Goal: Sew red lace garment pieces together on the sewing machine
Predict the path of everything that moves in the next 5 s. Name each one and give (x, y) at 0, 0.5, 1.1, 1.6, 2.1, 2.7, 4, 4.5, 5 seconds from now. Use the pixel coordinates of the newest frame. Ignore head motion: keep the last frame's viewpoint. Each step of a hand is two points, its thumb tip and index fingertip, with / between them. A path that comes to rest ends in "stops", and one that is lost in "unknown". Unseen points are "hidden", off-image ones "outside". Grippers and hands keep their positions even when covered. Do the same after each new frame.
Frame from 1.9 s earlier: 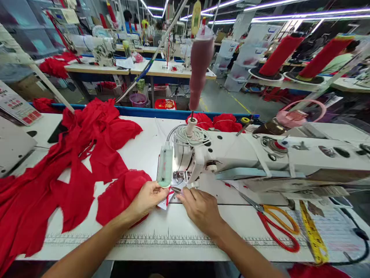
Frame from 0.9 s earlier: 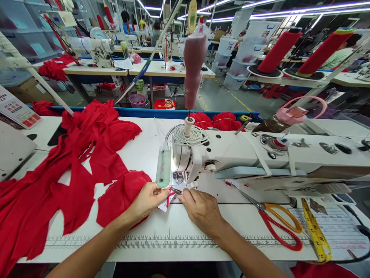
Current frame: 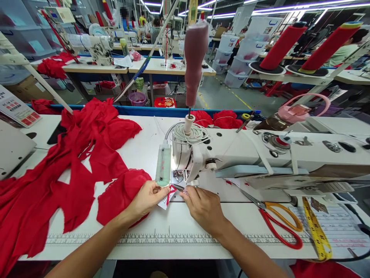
small pink thread snips: (179, 188) (187, 192) (187, 192) (186, 191) (186, 192) (182, 189) (181, 193) (181, 194) (190, 196)
white paper template with crossed red strap: (168, 197) (173, 202) (174, 206) (176, 207) (175, 206) (170, 198) (168, 198) (169, 199) (174, 200)
left hand: (174, 188)/(171, 194) (175, 193)/(175, 193) (176, 196)/(175, 196) (176, 196)/(178, 199) (171, 193)/(173, 197) (177, 190)/(172, 195) (173, 191)/(173, 196) (174, 192)/(172, 199) (179, 192)/(171, 194)
right hand: (182, 192)/(187, 196) (180, 195)/(190, 201) (179, 195)/(186, 202) (180, 196)/(187, 202) (180, 196)/(190, 201) (184, 194)/(185, 188) (183, 196)/(187, 193) (184, 197)/(190, 196) (179, 195)/(185, 198)

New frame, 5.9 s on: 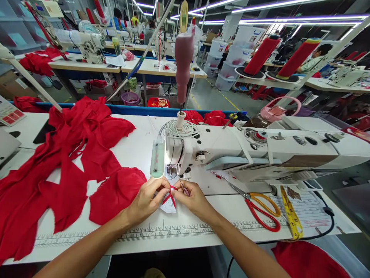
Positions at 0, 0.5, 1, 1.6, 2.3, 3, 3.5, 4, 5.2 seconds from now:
small pink thread snips: (184, 188) (180, 191) (172, 206) (173, 198) (172, 197) (172, 200) (173, 208) (185, 186) hidden
white paper template with crossed red strap: (169, 199) (166, 198) (165, 192) (168, 192) (167, 194) (167, 193) (166, 193) (167, 193) (168, 189)
left hand: (167, 188)/(168, 193) (165, 186)/(165, 189) (159, 181)/(160, 178) (158, 187)/(165, 185) (156, 188)/(163, 190) (152, 188)/(164, 188) (152, 188)/(165, 188) (151, 189)/(165, 188) (155, 187)/(163, 189)
right hand: (171, 190)/(176, 195) (170, 190)/(172, 194) (172, 199)/(164, 188) (176, 191)/(166, 184) (177, 189)/(170, 187) (181, 191)/(170, 188) (182, 198)/(167, 192) (189, 183)/(187, 183) (170, 192)/(168, 184)

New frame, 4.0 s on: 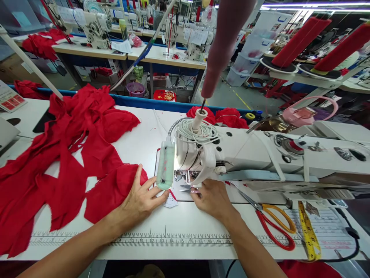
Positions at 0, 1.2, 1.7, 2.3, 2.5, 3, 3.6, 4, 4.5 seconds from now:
small pink thread snips: (190, 189) hidden hidden (204, 176) (204, 176) (204, 176) (204, 176) (204, 176) hidden
white paper template with crossed red strap: (171, 198) (172, 194) (171, 195) (167, 192) (167, 193) (166, 193) (165, 195) (164, 192) (170, 187)
rounded red lace cup piece: (113, 192) (113, 192) (113, 192) (113, 192) (113, 192) (116, 202) (151, 254) (144, 245) (144, 226)
left hand: (153, 192)/(169, 192) (158, 191)/(166, 192) (158, 190)/(167, 191) (132, 172)/(146, 166) (124, 165)/(134, 160) (126, 173)/(133, 176) (155, 225)/(156, 233) (154, 208)/(160, 218) (163, 185)/(164, 191)
right hand: (195, 187)/(193, 186) (174, 196)/(172, 187) (174, 196)/(171, 187) (175, 197)/(170, 192) (176, 197)/(170, 193) (173, 198)/(169, 192) (158, 259)/(161, 275) (185, 201)/(167, 198) (183, 199)/(169, 193)

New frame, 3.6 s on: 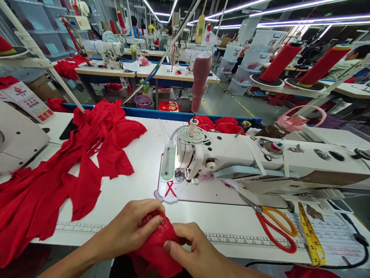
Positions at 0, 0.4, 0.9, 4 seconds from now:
white paper template with crossed red strap: (169, 190) (168, 189) (173, 185) (176, 177)
rounded red lace cup piece: (156, 243) (151, 235) (151, 220) (154, 207)
left hand: (160, 215)/(161, 221) (159, 202)/(165, 211) (168, 183)/(168, 189) (166, 179)/(168, 180)
right hand: (163, 242)/(165, 257) (186, 198)/(171, 195) (185, 198)/(172, 192) (191, 194)/(174, 181)

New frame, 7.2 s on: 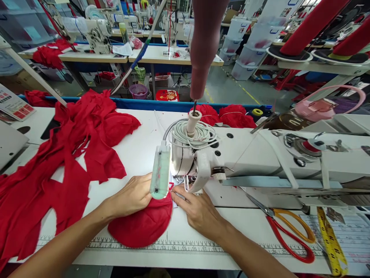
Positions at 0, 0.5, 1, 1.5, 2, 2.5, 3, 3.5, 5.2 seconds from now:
rounded red lace cup piece: (142, 215) (144, 215) (144, 215) (145, 215) (143, 213) (142, 213) (142, 214) (146, 204) (146, 205)
right hand: (193, 203)/(170, 193) (193, 203)/(172, 196) (193, 204)/(172, 197) (191, 194)/(172, 183) (187, 194)/(173, 183) (183, 181)/(173, 179) (189, 194)/(173, 185) (192, 191)/(175, 179) (174, 201)/(172, 196)

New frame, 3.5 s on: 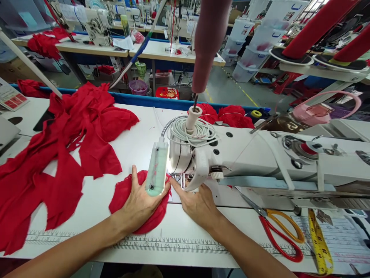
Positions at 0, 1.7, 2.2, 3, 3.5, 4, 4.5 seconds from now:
right hand: (188, 190)/(171, 177) (170, 199)/(168, 194) (174, 195)/(169, 186) (173, 193)/(171, 179) (175, 193)/(171, 180) (176, 193)/(171, 181) (168, 200)/(166, 189)

